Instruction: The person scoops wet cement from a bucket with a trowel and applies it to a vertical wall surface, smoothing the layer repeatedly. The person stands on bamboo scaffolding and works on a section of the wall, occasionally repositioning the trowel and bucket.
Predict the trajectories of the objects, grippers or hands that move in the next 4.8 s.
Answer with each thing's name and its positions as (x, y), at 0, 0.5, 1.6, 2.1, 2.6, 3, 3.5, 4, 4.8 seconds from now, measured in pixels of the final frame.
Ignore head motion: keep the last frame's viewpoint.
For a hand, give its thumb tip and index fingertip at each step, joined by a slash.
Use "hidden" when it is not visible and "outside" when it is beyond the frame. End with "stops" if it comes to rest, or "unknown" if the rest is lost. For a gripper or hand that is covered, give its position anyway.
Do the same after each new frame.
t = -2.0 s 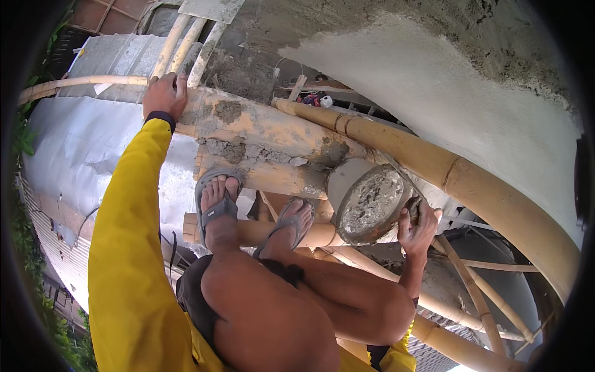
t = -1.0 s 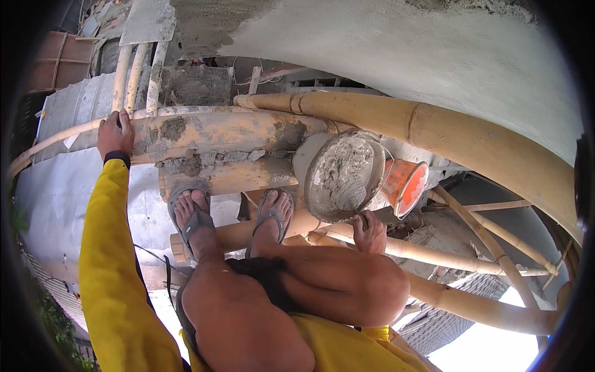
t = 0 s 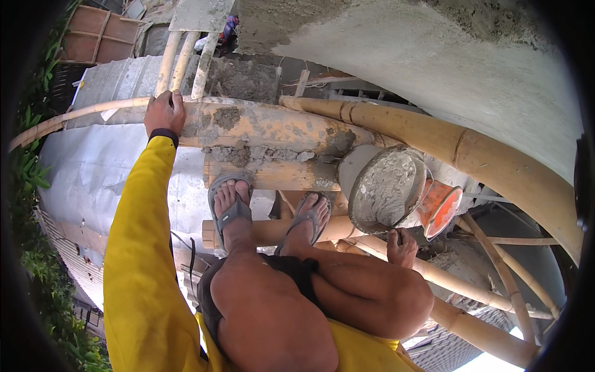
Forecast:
metal trowel with wooden handle: (391, 212) (404, 207) (387, 213) (390, 219) (344, 128) (270, 93) (280, 69) (291, 61) (295, 56)
right hand: (392, 232)/(394, 231) (404, 234)/(406, 232) (384, 232)/(386, 229) (389, 246)/(389, 244) (365, 166)/(376, 158) (300, 97)/(301, 83) (304, 70)/(310, 71) (299, 72)/(303, 57) (316, 75)/(314, 61)

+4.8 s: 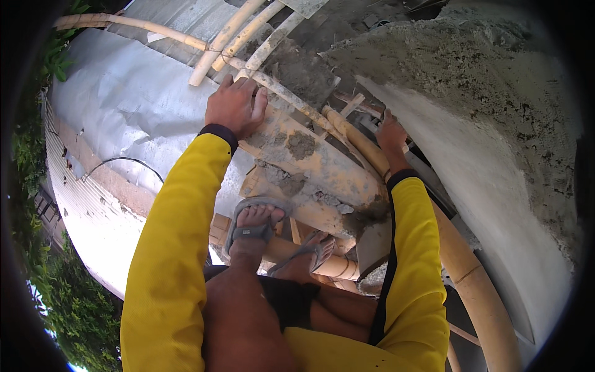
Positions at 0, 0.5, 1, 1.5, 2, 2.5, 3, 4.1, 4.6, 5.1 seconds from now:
metal trowel with wooden handle: (375, 95) (378, 93) (387, 101) (375, 94) (374, 88) (385, 98) (388, 100) (368, 85) stops
right hand: (383, 124)/(388, 109) (382, 110)/(393, 98) (394, 124)/(405, 113) (381, 118)/(387, 103) (376, 108)/(387, 93) (393, 117)/(402, 106) (399, 124)/(407, 111) (375, 107)/(380, 95) (375, 112)/(384, 98) (368, 106)/(377, 92)

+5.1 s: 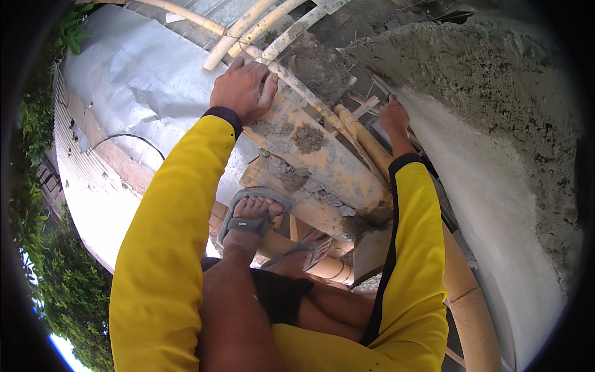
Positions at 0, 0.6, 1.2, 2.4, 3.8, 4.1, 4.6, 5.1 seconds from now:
metal trowel with wooden handle: (384, 87) (399, 100) (399, 98) (428, 132) (433, 118) (434, 122) (427, 119) (435, 109)
left hand: (274, 76)/(261, 81) (273, 74)/(261, 78) (271, 71)/(258, 77) (267, 67)/(254, 71) (269, 64)/(256, 67) stops
right hand: (383, 108)/(393, 95) (405, 122)/(416, 113) (402, 118)/(413, 106) (427, 160)/(439, 147) (427, 147)/(440, 134) (428, 152)/(441, 139) (426, 150)/(436, 134) (430, 138)/(446, 126)

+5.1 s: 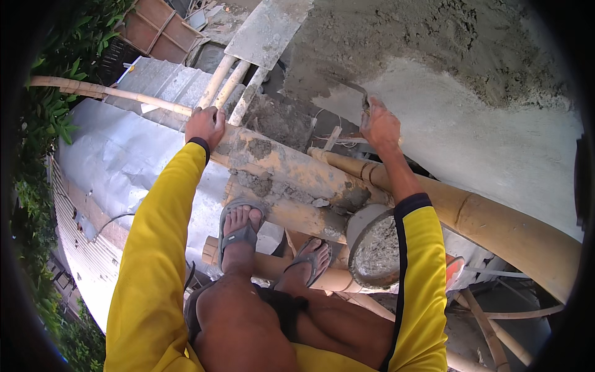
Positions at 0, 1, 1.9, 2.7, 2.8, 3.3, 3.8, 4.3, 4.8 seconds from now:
metal trowel with wooden handle: (355, 91) (354, 96) (352, 91) (359, 84) (360, 85) (338, 89) (359, 79) (342, 87) (326, 74)
right hand: (364, 115)/(373, 99) (365, 117)/(370, 102) (360, 116)/(368, 100) (370, 114)/(379, 99) (370, 118)/(379, 103) (349, 111)/(355, 96) (370, 109)/(380, 94) (358, 115)/(365, 103) (339, 97)/(349, 83)

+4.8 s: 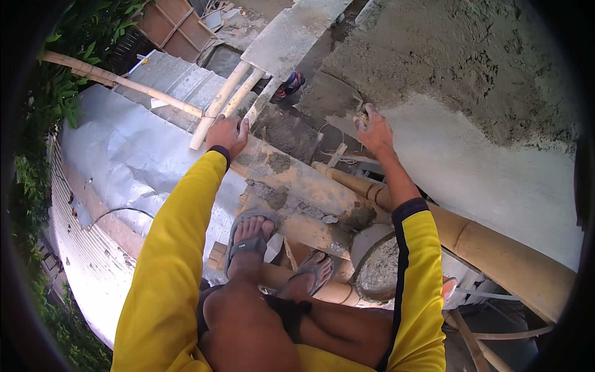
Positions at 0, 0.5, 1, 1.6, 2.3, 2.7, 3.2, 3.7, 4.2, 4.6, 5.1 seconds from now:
metal trowel with wooden handle: (346, 97) (341, 105) (340, 107) (365, 103) (390, 104) (401, 106) (403, 112) (379, 123) (375, 120) (376, 120) (367, 118)
right hand: (356, 120)/(366, 108) (352, 130)/(360, 122) (345, 126)/(354, 116) (370, 131)/(381, 120) (389, 133)/(401, 125) (399, 137)/(404, 133) (403, 140)/(412, 134) (386, 144)/(391, 129) (386, 140)/(386, 128) (385, 139)/(385, 130) (377, 136)/(377, 128)

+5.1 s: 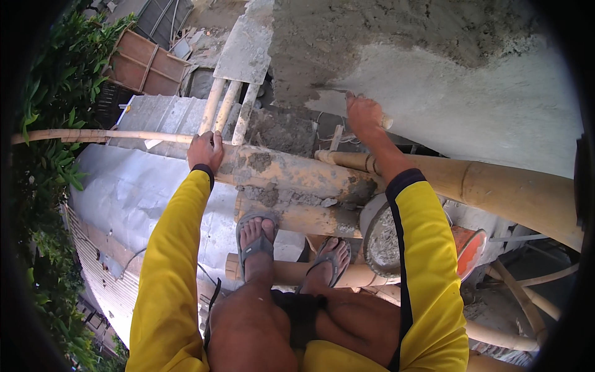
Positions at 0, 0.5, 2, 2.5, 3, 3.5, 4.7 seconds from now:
metal trowel with wooden handle: (338, 91) (347, 89) (355, 81) (365, 80) (359, 82) (358, 83) (354, 87)
right hand: (354, 105)/(353, 98) (359, 112)/(365, 96) (365, 104)/(374, 90) (374, 110)/(381, 96) (370, 110)/(378, 96) (372, 112)/(380, 99) (365, 109)/(373, 95)

